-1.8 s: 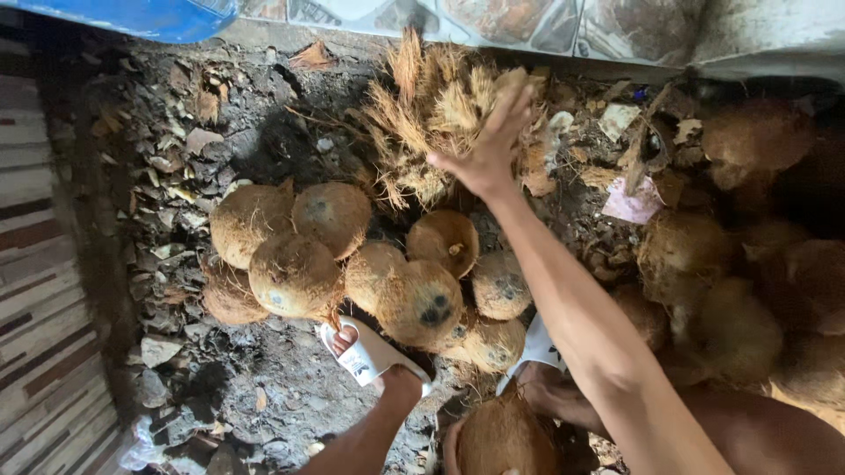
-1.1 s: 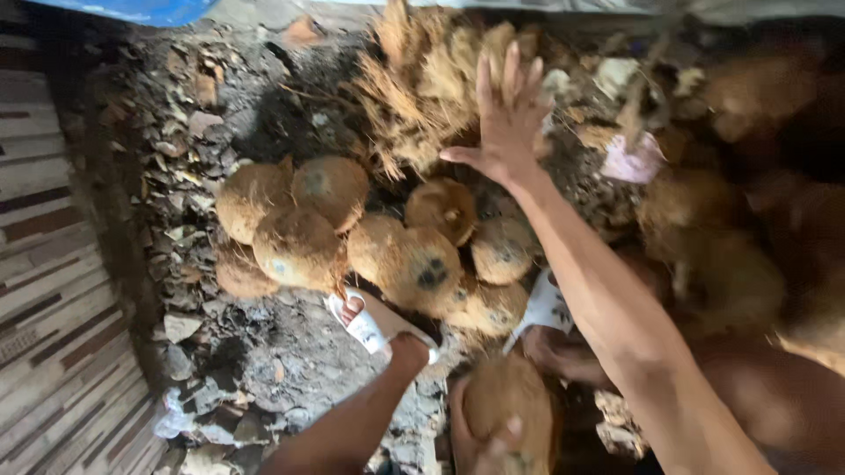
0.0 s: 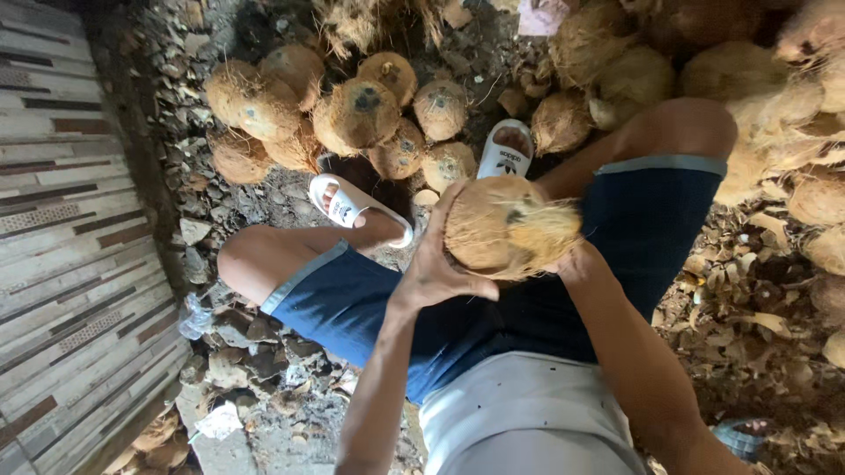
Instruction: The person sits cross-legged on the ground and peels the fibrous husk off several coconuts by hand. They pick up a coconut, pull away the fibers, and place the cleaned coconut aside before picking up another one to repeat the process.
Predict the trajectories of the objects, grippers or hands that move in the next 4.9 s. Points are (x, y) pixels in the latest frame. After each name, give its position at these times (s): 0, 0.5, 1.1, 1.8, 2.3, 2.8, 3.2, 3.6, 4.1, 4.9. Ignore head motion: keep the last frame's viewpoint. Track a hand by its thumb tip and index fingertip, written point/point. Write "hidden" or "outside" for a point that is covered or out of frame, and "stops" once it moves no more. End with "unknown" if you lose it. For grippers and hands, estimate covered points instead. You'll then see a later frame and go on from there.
fibrous brown coconut: (506, 228) (504, 212) (486, 240) (494, 234) (504, 251) (500, 235) (507, 233) (494, 231) (501, 231) (488, 229)
left hand: (497, 302)/(455, 180) (522, 294)/(442, 186) (452, 299)/(446, 202) (495, 289)/(460, 197) (510, 306)/(481, 214) (449, 204)/(489, 219) (459, 205)/(484, 212) (453, 210)/(470, 206) (458, 216)/(470, 214) (442, 213)/(466, 209)
right hand: (529, 196)/(489, 204) (556, 214)/(489, 221) (528, 275)/(521, 196) (560, 256)/(541, 191) (542, 224)/(530, 222) (542, 254)/(522, 256) (574, 236)/(545, 250) (529, 296)/(522, 267) (561, 251)/(542, 256) (574, 223)/(547, 221)

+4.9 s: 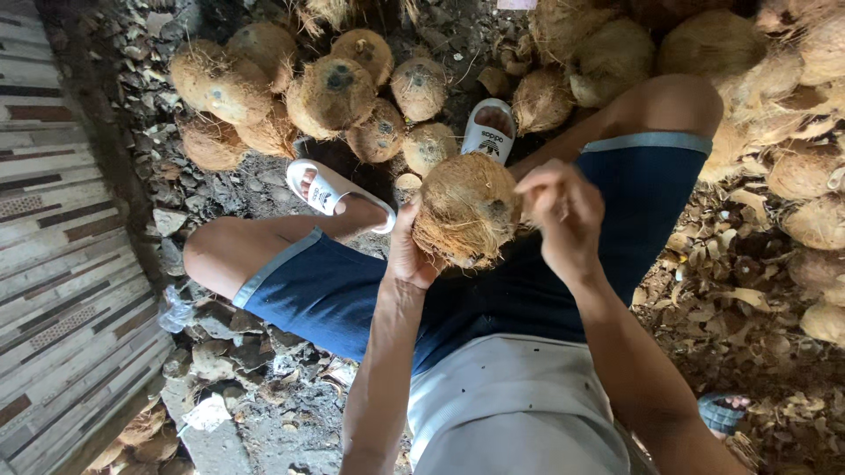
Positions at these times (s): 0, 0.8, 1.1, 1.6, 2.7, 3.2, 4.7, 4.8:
fibrous brown coconut: (466, 210) (446, 205) (443, 209) (480, 272) (481, 260) (447, 185) (487, 239) (486, 245)
left hand: (418, 194)/(445, 190) (402, 184)/(428, 189) (401, 193)/(423, 196) (393, 235)/(392, 238) (389, 234)/(386, 236) (412, 168)/(420, 177) (453, 235)/(454, 199) (449, 251)/(459, 196)
right hand: (549, 199)/(523, 198) (470, 133)/(468, 121) (448, 87)/(460, 68) outside outside (452, 160)/(448, 143) (505, 188)/(477, 181) (492, 201)/(468, 195)

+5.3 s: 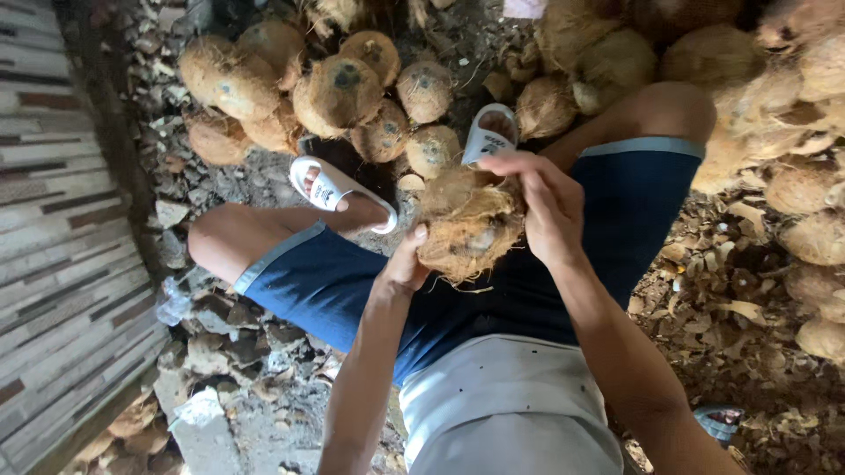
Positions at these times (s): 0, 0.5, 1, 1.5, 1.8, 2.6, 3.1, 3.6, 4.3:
fibrous brown coconut: (470, 224) (468, 222) (472, 222) (468, 236) (473, 229) (462, 213) (471, 214) (481, 242) (489, 241)
left hand: (431, 236)/(448, 210) (406, 215)/(447, 203) (442, 244)/(437, 205) (436, 239)/(462, 201) (442, 247)/(463, 199) (454, 271)/(435, 187) (460, 272)/(427, 181) (453, 275)/(461, 214) (463, 261)/(455, 202)
right hand: (524, 185)/(491, 174) (500, 217)/(487, 199) (533, 204)/(510, 218) (505, 252)/(485, 233) (517, 234)/(496, 230) (517, 227)/(492, 196) (537, 204)/(512, 213) (542, 256)/(507, 226) (531, 220)/(520, 181)

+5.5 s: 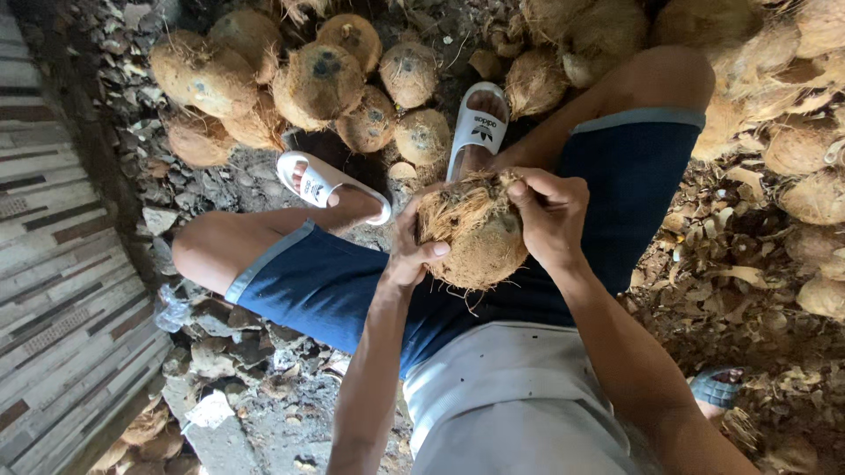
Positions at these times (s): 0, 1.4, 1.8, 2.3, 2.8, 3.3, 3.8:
fibrous brown coconut: (473, 232) (471, 234) (470, 237) (474, 240) (462, 228) (470, 266) (471, 273)
torn piece of coconut husk: hidden hidden hidden hidden hidden (504, 207) (543, 196)
left hand: (461, 261)/(443, 189) (456, 244)/(438, 183) (444, 259)/(443, 195) (433, 268)/(456, 195) (438, 251)/(433, 187) (419, 272)/(468, 200) (422, 237)/(462, 195)
right hand: (509, 188)/(503, 187) (497, 198)/(499, 184) (492, 191)/(485, 188) (498, 195)/(508, 202) (474, 215)/(470, 178) (481, 240)/(527, 236) (515, 225)/(534, 245)

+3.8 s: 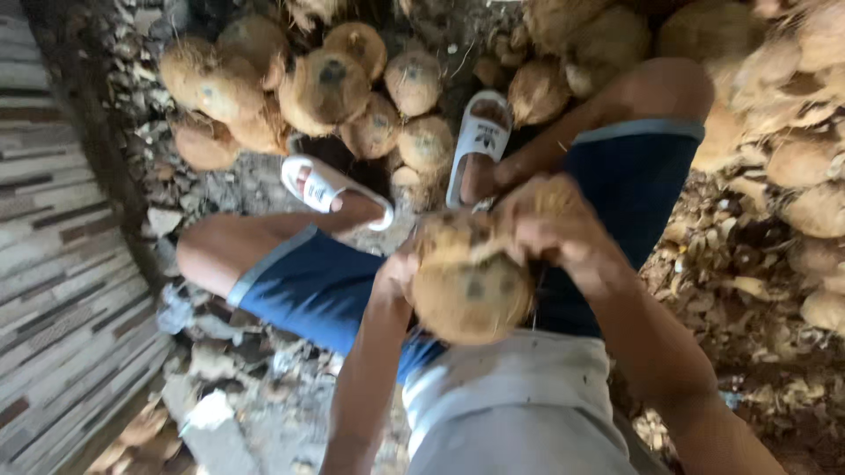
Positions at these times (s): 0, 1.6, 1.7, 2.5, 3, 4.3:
fibrous brown coconut: (471, 280) (499, 275) (496, 276) (489, 283) (485, 287) (471, 207)
torn piece of coconut husk: (544, 205) outside outside hidden hidden hidden
left hand: (424, 243)/(463, 201) (387, 229)/(387, 234) (389, 229)/(389, 235) (395, 250)/(394, 253) (396, 233)/(387, 234) (395, 203)/(405, 176)
right hand: (516, 233)/(534, 253) outside outside (311, 1)/outside outside (522, 207)/(510, 143)

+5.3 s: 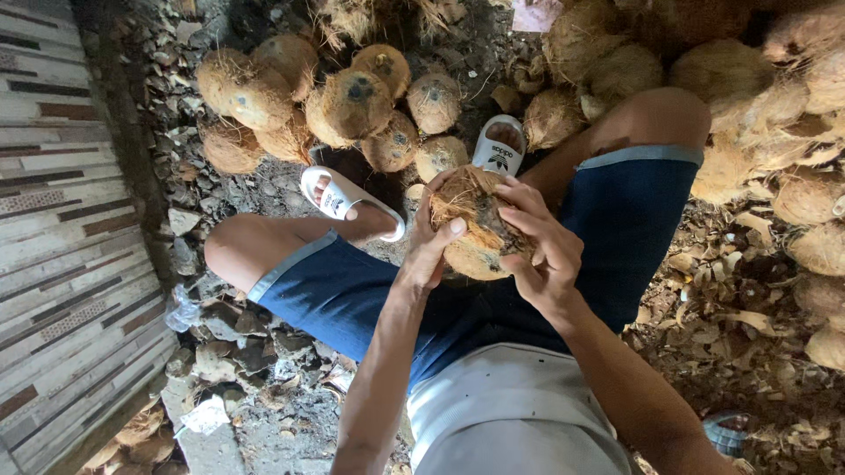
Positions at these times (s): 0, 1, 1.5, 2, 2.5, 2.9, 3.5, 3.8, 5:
fibrous brown coconut: (479, 224) (485, 222) (492, 227) (499, 233) (502, 250) (502, 248) (506, 224) (491, 218) (492, 250)
left hand: (479, 230)/(460, 172) (460, 228)/(439, 183) (425, 191)/(465, 190) (453, 204)/(480, 202) (484, 213)/(498, 220) (468, 214)/(494, 222) (459, 220)/(461, 202) (480, 226)/(447, 200) (469, 260)/(479, 210)
right hand: (506, 274)/(502, 213) (551, 209)/(532, 194) (561, 219)/(548, 208) (529, 282)/(536, 202) (540, 226)/(533, 274) (544, 216)/(520, 233) (535, 248)/(554, 220) (523, 241)/(541, 209) (542, 228)/(561, 269)

